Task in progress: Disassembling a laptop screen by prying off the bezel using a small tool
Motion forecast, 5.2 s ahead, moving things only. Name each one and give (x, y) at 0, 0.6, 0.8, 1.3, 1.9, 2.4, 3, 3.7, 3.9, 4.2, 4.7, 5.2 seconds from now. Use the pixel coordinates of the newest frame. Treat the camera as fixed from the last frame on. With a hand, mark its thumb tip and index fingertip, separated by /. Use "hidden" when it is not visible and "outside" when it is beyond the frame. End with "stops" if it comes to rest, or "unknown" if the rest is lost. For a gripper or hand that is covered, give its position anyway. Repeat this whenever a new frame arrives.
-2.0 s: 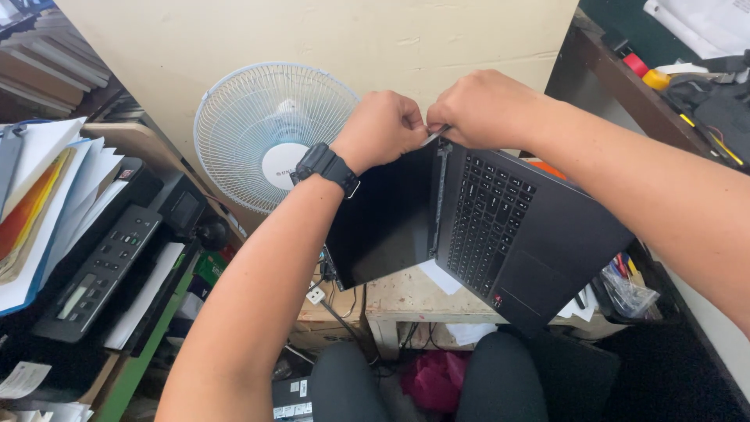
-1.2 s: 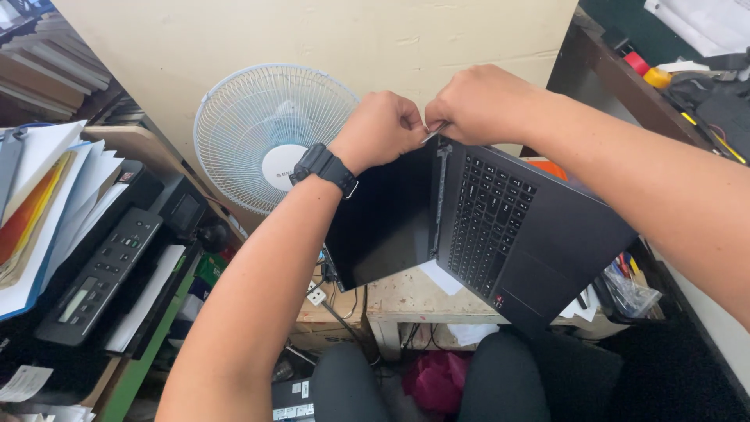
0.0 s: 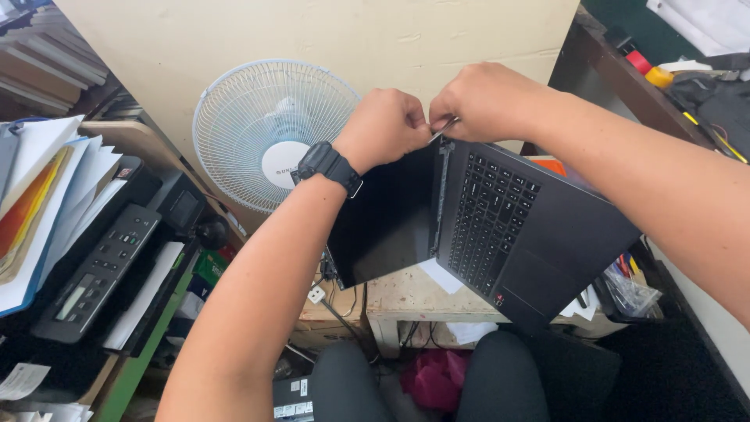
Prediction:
small metal pry tool: (443, 129) (436, 134) (435, 134) (433, 139) (438, 132) (437, 136) (455, 107) (432, 145) stops
right hand: (445, 124)/(442, 133) (443, 125)/(443, 131) (440, 125)/(440, 130) (443, 126)/(449, 131) (447, 129)/(445, 131) (447, 125)/(456, 131) (452, 111)/(444, 117) (456, 124)/(450, 131) (448, 137)/(450, 129) (446, 126)/(451, 129) (445, 129)/(449, 129) (440, 127)/(446, 130)

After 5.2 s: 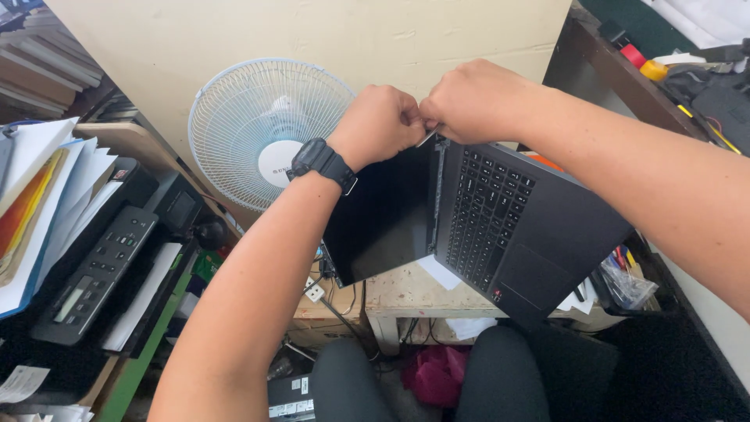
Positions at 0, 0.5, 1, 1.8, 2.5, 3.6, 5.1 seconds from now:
small metal pry tool: (428, 136) (428, 131) (430, 123) (420, 126) (424, 120) (424, 128) (418, 127)
thin white wire: hidden hidden (382, 151) (402, 133) (417, 131) hidden (409, 133)
left hand: (419, 125)/(412, 133) (419, 125)/(411, 132) (397, 116)/(380, 135) (396, 137)/(399, 130) (408, 135)/(403, 140) (407, 134)/(403, 140) (393, 132)/(379, 145)

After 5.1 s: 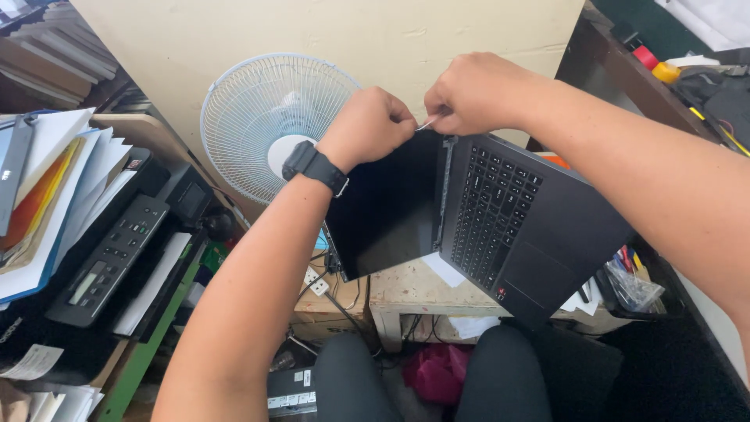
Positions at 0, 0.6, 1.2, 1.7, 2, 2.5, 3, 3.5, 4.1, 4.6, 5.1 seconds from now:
small metal pry tool: (429, 122) (426, 115) stops
thin white wire: (420, 128) (419, 128) (418, 128) (385, 149) (386, 151) (388, 154) (388, 152) (421, 128) stops
left hand: (404, 126)/(390, 139) (407, 123)/(406, 132) (412, 125)/(407, 132) (412, 125)/(404, 131) (410, 130)/(406, 133) (413, 130)/(404, 131) (412, 124)/(402, 134) (409, 129)/(407, 131) (411, 128)/(406, 134) stops
right hand: (439, 120)/(442, 124) (429, 123)/(456, 122) (429, 123)/(457, 121) (429, 124)/(448, 123) (428, 124)/(445, 125) (429, 126)/(446, 123) (431, 124)/(458, 120) (431, 122)/(454, 121) (430, 123)/(456, 122) stops

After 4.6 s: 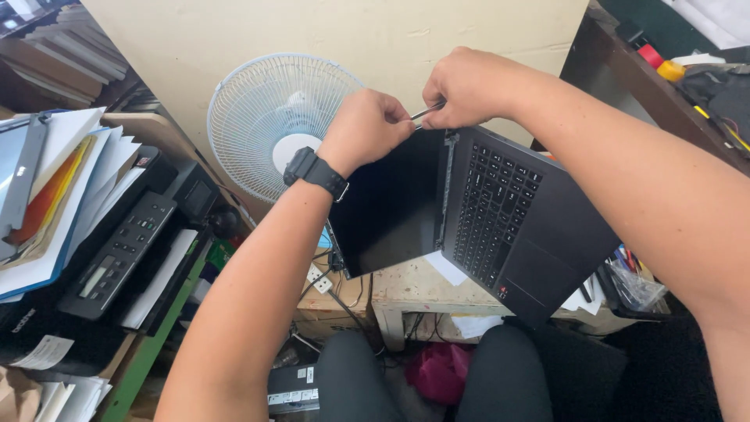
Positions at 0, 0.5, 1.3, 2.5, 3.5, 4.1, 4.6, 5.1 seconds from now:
small metal pry tool: (428, 110) (427, 110) (426, 105) (426, 105) (420, 125) (425, 136) (423, 137) (418, 135)
thin white wire: (416, 128) (417, 127) (417, 127) (415, 134) (314, 163) stops
left hand: (409, 126)/(406, 134) (404, 133)/(406, 137) (399, 128)/(402, 130) (403, 139)/(397, 146) (398, 136)/(394, 140) stops
right hand: (426, 124)/(457, 120) (426, 123)/(454, 122) (425, 124)/(460, 113) (426, 123)/(446, 122) (434, 124)/(447, 122) (438, 131)/(447, 118) (439, 135)/(438, 125) (435, 135)/(426, 123)

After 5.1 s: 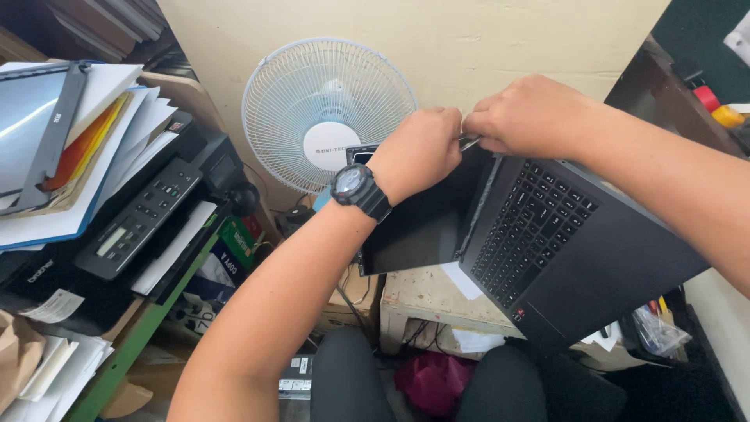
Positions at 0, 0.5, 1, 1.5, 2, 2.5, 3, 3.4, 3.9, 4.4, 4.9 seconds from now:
small metal pry tool: (470, 143) (467, 139) (461, 144) (460, 146) (497, 106) (472, 131) (478, 149) (477, 150) (471, 132) (458, 128) (469, 124)
thin white wire: (361, 155) hidden hidden hidden hidden hidden hidden hidden hidden hidden (424, 137)
left hand: (450, 138)/(446, 141) (443, 133)/(447, 131) (437, 132)/(441, 139) (433, 131)/(449, 114) (444, 132)/(450, 116) (445, 131)/(451, 116) (451, 131)/(451, 113) (451, 131)/(452, 111) (444, 130)/(453, 112) (445, 128)/(448, 117) (400, 138)/(393, 138)
right hand: (487, 146)/(480, 132) (484, 140)/(478, 137) (478, 145)/(478, 137) (474, 141)/(480, 136) (496, 113)/(485, 108) (490, 132)/(486, 134) (494, 131)/(496, 126) (493, 127)/(496, 126) (488, 130)/(490, 129) (461, 132)/(464, 133) (456, 129)/(469, 133)

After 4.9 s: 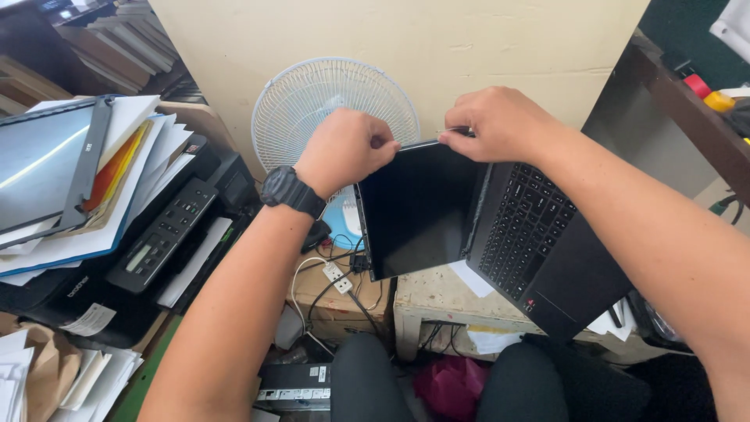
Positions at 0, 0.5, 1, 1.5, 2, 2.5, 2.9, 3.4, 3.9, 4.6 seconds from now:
small metal pry tool: (458, 129) (413, 148) (411, 167) stops
thin white wire: (417, 144) (402, 148) (385, 152) (368, 156) (366, 157) (365, 158) (364, 158) (365, 158) stops
left hand: (395, 147)/(389, 147) (394, 146)/(391, 148) (390, 148)/(388, 151) (345, 159)/(347, 157) (345, 166)/(351, 157) (349, 186)/(354, 150) (352, 184)/(355, 147) (356, 174)/(354, 155) (355, 172)/(353, 163) (351, 164)/(354, 167)
right hand: (447, 134)/(460, 137) (423, 142)/(428, 144) (416, 149)/(421, 145) stops

